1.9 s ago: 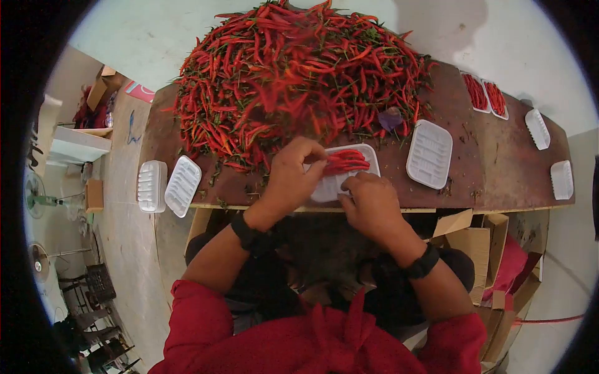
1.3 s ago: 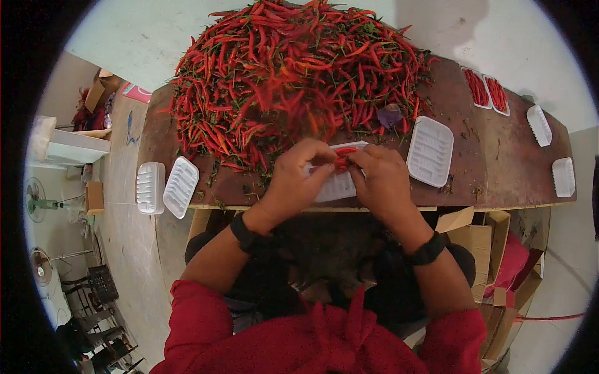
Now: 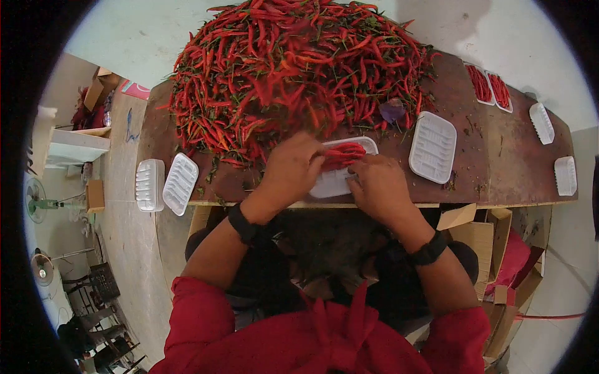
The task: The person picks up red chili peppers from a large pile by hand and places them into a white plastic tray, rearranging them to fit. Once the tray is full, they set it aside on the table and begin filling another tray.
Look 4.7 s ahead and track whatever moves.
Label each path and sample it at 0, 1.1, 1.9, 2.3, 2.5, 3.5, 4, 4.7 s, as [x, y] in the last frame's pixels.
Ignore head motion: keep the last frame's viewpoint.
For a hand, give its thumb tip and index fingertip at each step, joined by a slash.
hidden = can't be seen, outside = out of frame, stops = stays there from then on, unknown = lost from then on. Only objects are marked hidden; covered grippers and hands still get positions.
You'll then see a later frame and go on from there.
red chili pepper: [338, 164] [337, 164] [337, 164] [339, 163] [339, 163] [331, 150] [348, 138] [344, 147]
left hand: [322, 159]/[322, 151] [319, 162]/[319, 152] [321, 161]/[320, 152] [321, 163]/[321, 153] [322, 162]/[321, 152] [320, 169]/[316, 154] [325, 177]/[317, 161] [325, 177]/[326, 160]
right hand: [352, 182]/[356, 174] [351, 179]/[355, 172] [351, 180]/[354, 168] [351, 180]/[354, 168] [352, 180]/[354, 167] [346, 174]/[346, 156] [372, 151]/[371, 138] [368, 153]/[363, 142]

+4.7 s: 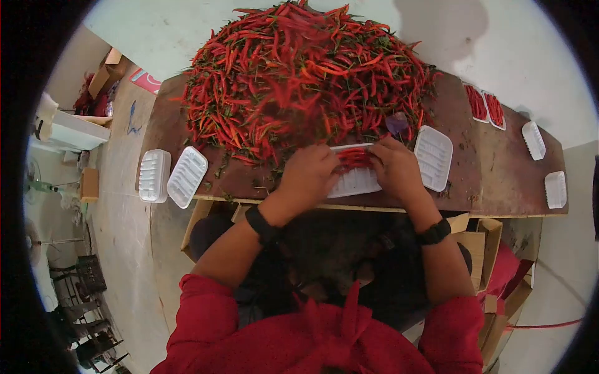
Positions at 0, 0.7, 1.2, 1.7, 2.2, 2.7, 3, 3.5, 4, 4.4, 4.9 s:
left hand: [333, 179]/[336, 163] [334, 177]/[339, 156] [335, 175]/[340, 157] [334, 173]/[340, 155] [333, 174]/[341, 154] [336, 171]/[344, 154] [335, 171]/[344, 153] [334, 168]/[343, 155] [333, 172]/[339, 152] [332, 172]/[338, 152] [330, 170]/[331, 150]
right hand: [374, 159]/[370, 149] [368, 157]/[365, 149] [373, 156]/[372, 147] [372, 153]/[371, 146] [375, 156]/[378, 149] [373, 157]/[377, 152] [373, 158]/[377, 151] [371, 152]/[373, 140] [370, 153]/[370, 141] [375, 147]/[376, 137] [381, 163]/[383, 152]

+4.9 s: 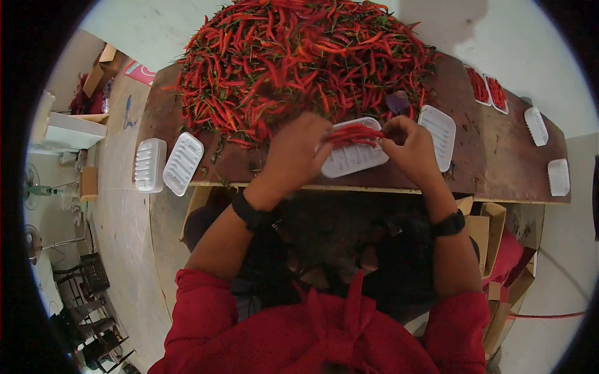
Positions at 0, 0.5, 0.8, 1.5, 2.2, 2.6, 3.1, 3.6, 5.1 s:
red chili pepper: [358, 136] [358, 156] [356, 149] [354, 144] [356, 141] [349, 143] stops
left hand: [329, 149]/[330, 128] [341, 165]/[341, 157] [342, 159]/[339, 154] [342, 152]/[341, 142] [342, 151]/[340, 141] [315, 140]/[311, 133] [265, 129]/[256, 118] [266, 134]/[265, 123] [341, 185]/[341, 175]
right hand: [382, 141]/[384, 130] [376, 163]/[378, 150] [376, 154]/[377, 143] [377, 147]/[376, 136] [378, 144]/[377, 130] [377, 143]/[377, 129] [366, 150]/[365, 136] [353, 160]/[353, 147] [356, 175]/[355, 168]

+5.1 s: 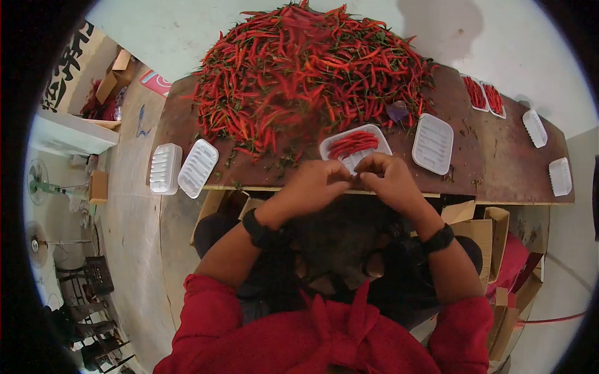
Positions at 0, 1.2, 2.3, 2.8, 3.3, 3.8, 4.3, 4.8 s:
red chili pepper: hidden hidden hidden [268, 136] [288, 150] [324, 181] [339, 189] [336, 181]
left hand: [346, 185]/[346, 177] [330, 142]/[326, 136] [285, 127]/[279, 125] [267, 138]/[257, 139] [277, 154]/[277, 149] [318, 184]/[320, 177] [338, 193]/[336, 185] [336, 187]/[339, 179]
right hand: [359, 177]/[359, 171] [363, 193]/[363, 184] [361, 192]/[364, 185] [355, 194]/[357, 187] [351, 181]/[351, 173] [348, 188]/[347, 179] [352, 195]/[357, 191] [357, 196]/[356, 187]

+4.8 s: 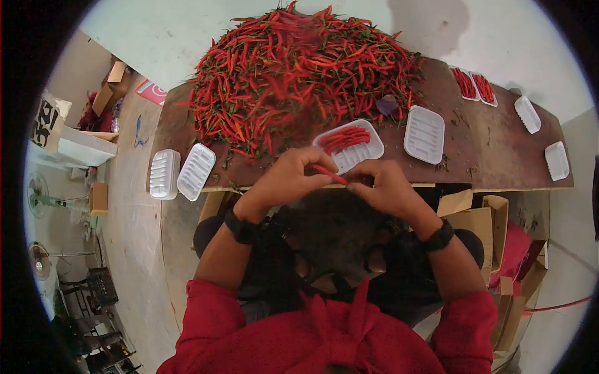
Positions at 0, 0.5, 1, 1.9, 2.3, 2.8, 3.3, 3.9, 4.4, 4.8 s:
red chili pepper: [329, 174] [343, 163] [350, 163] [347, 147] [346, 146] [347, 146] [345, 144] [342, 146] [337, 151] [337, 151]
left hand: [329, 180]/[332, 172] [343, 175]/[347, 162] [344, 171]/[343, 160] [334, 161]/[333, 151] [333, 158]/[331, 151] [337, 158]/[334, 147] [334, 157]/[333, 147] [327, 149]/[321, 143] [276, 144]/[263, 145] [258, 145]/[251, 145]
right hand: [350, 188]/[349, 179] [348, 184]/[347, 177] [359, 159]/[356, 159] [364, 144]/[365, 135] [360, 143]/[360, 134] [357, 142]/[357, 135] [355, 143]/[356, 134] [358, 145]/[359, 135] [356, 150]/[357, 141] [358, 157]/[358, 147]

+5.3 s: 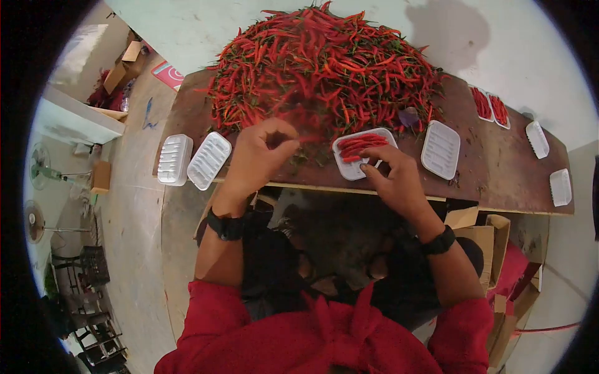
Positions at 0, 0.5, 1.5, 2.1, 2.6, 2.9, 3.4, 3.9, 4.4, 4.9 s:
red chili pepper: [311, 139] [350, 161] [369, 181] [369, 178] [375, 162] [370, 156] [371, 153] [376, 151] stops
left hand: [296, 145]/[293, 140] [330, 159]/[331, 154] [357, 182]/[355, 175] [362, 180]/[359, 174] [362, 166]/[361, 158] [356, 160]/[356, 150] [360, 162]/[359, 151] stops
right hand: [366, 169]/[365, 153] [367, 174]/[365, 169] [388, 180]/[397, 177] [381, 181]/[380, 172] [392, 164]/[388, 156] [392, 158]/[389, 151] [392, 156]/[388, 149] [391, 154]/[392, 142] [394, 155]/[395, 142] [398, 157]/[399, 146]

